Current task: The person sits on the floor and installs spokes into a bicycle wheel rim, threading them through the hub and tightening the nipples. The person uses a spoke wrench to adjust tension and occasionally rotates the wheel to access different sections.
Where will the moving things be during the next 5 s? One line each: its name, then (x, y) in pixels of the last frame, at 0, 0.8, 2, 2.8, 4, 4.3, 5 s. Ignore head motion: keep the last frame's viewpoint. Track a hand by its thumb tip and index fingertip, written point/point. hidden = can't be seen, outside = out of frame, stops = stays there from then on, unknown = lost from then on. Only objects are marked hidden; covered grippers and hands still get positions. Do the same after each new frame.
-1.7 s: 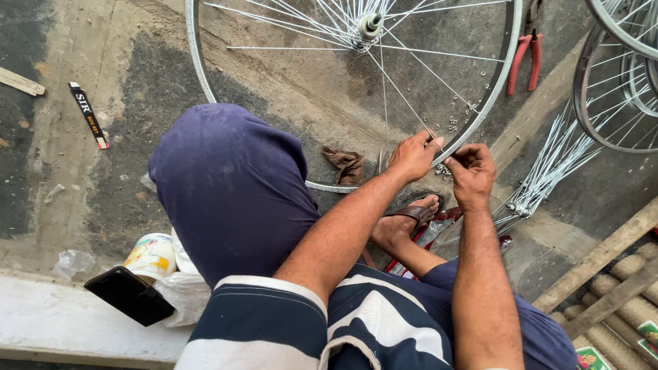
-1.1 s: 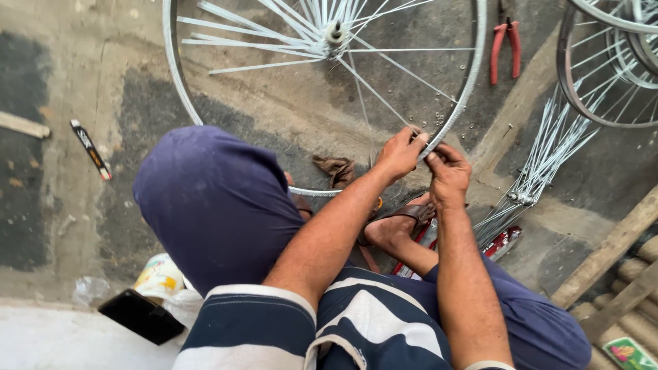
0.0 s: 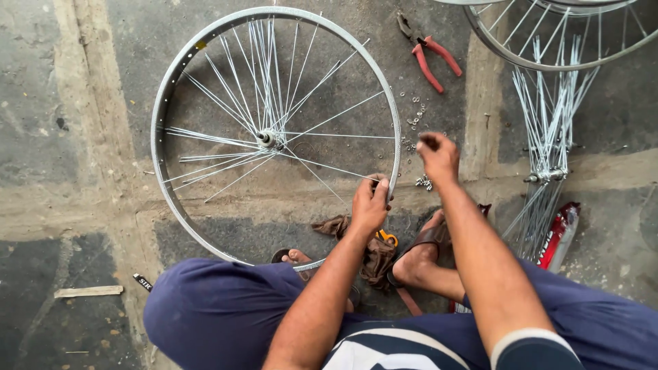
silver spoked bicycle wheel: (272, 140) (270, 128) (267, 127) (261, 127) (284, 139) (286, 138) (293, 142)
left hand: (385, 183)/(385, 184) (381, 170)/(376, 174) (383, 173)/(385, 175) (377, 167)/(371, 179) (399, 198)/(392, 186) (394, 204)/(387, 196) (391, 207)/(385, 201)
right hand: (419, 144)/(421, 137) (407, 84)/(407, 80) (416, 169)/(419, 175) (411, 163)/(411, 164) (407, 188)/(405, 183) (397, 196)/(395, 190) (396, 208)/(393, 200)

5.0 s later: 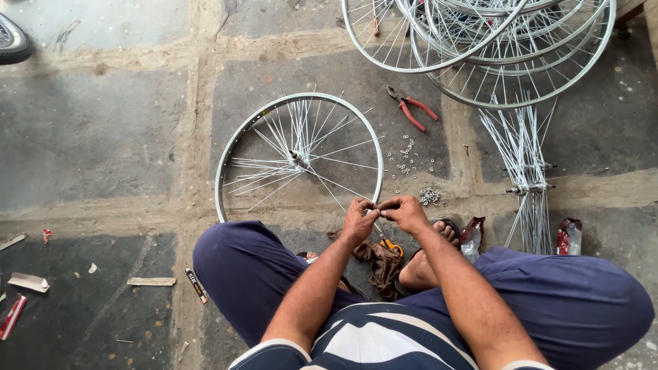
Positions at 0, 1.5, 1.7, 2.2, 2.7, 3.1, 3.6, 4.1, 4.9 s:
left hand: (378, 211)/(375, 209) (368, 198)/(366, 199) (366, 193)/(365, 195) (370, 191)/(368, 192) (368, 192)/(366, 194) (372, 197)/(367, 192) (371, 193)/(361, 187) stops
right hand: (383, 214)/(381, 207) (389, 200)/(390, 194) (381, 205)/(385, 195) (384, 202)/(389, 194) (385, 204)/(389, 196) (383, 201)/(383, 195) stops

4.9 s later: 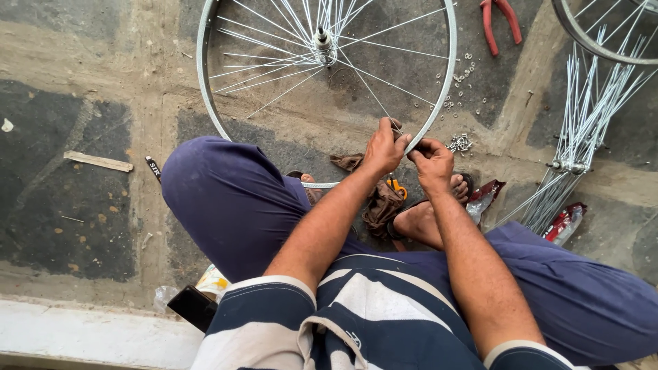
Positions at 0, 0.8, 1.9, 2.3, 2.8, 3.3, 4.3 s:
left hand: (407, 136)/(394, 125) (407, 136)/(398, 124) (404, 127)/(384, 118) (285, 76)/(287, 74) (322, 58)/(327, 61) (297, 58)/(298, 49) (378, 143)/(371, 145)
right hand: (412, 150)/(414, 141) (409, 150)/(413, 141) (409, 143)/(420, 132) (412, 138)/(429, 129) (417, 133)/(429, 129) (416, 134)/(429, 128) (426, 125)/(442, 104)

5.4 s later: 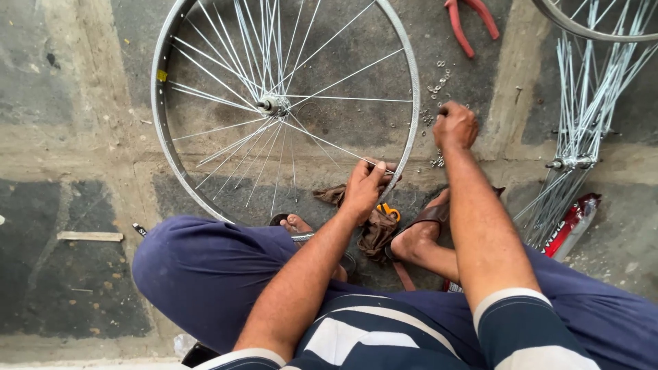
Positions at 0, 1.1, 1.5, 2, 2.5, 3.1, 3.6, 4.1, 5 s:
silver spoked bicycle wheel: (277, 105) (270, 113) (272, 112) (286, 104) (287, 110) (276, 119) (275, 116) (276, 102) (273, 97)
left hand: (382, 163)/(384, 165) (381, 165)/(382, 169) (387, 159)/(386, 161) (401, 155)/(402, 155) (403, 157)/(405, 159) (399, 161)/(398, 160) (395, 159)/(392, 162) (398, 152)/(394, 155) (398, 150)/(397, 151)
right hand: (441, 118)/(441, 113) (422, 167)/(426, 164) (428, 155)/(430, 150) (426, 173)/(427, 164) (423, 171)/(430, 163) (413, 167)/(413, 158) (416, 159)/(416, 145) (456, 72)/(460, 65) (456, 85)/(456, 79)

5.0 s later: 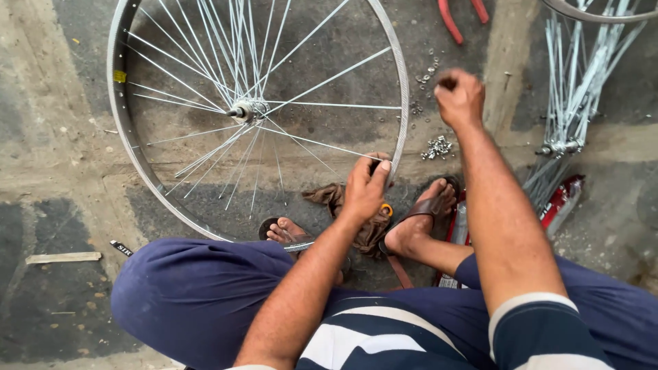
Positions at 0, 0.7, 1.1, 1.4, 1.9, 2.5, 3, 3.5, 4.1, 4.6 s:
left hand: (385, 163)/(383, 162) (377, 164)/(378, 161) (378, 167)/(378, 164) (374, 162)/(374, 160) (346, 166)/(351, 160) (380, 180)/(375, 153) (384, 181)/(378, 155) (381, 181)/(375, 151) (381, 178)/(380, 156) (385, 159)/(383, 148)
right hand: (441, 88)/(440, 81) (447, 137)/(453, 139) (443, 140)/(451, 138) (432, 135)/(429, 138) (431, 192)/(431, 185) (390, 172)/(390, 162) (393, 170)/(393, 163) (391, 167)/(388, 163) (398, 146)/(385, 148) (390, 155)/(384, 145)

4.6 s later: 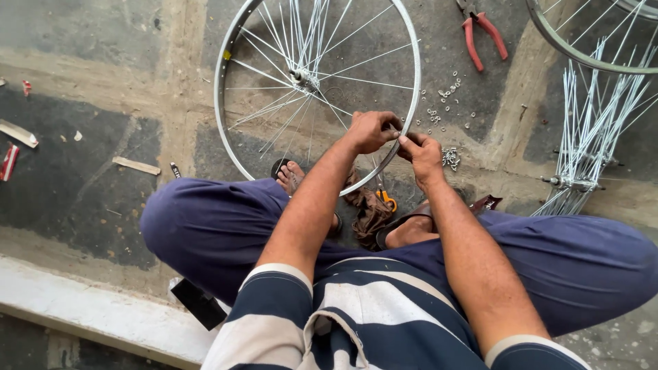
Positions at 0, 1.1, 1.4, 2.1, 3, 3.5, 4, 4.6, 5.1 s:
silver spoked bicycle wheel: (307, 82) (306, 79) (308, 80) (305, 84) (308, 92) (310, 89) (310, 90) (309, 101) (307, 104)
left hand: (397, 135)/(398, 130) (401, 133)/(401, 133) (404, 129)/(403, 132) (376, 143)/(377, 143) (402, 134)/(404, 137) (403, 131)/(404, 137) (405, 134)/(406, 138) (383, 132)/(380, 127) (382, 140)/(375, 136)
right hand: (403, 138)/(400, 134) (405, 137)/(404, 133) (407, 136)/(406, 131) (408, 131)/(406, 128) (412, 141)/(420, 130) (408, 142)/(416, 134) (407, 143)/(414, 136) (415, 148)/(422, 135) (405, 158)/(400, 149)

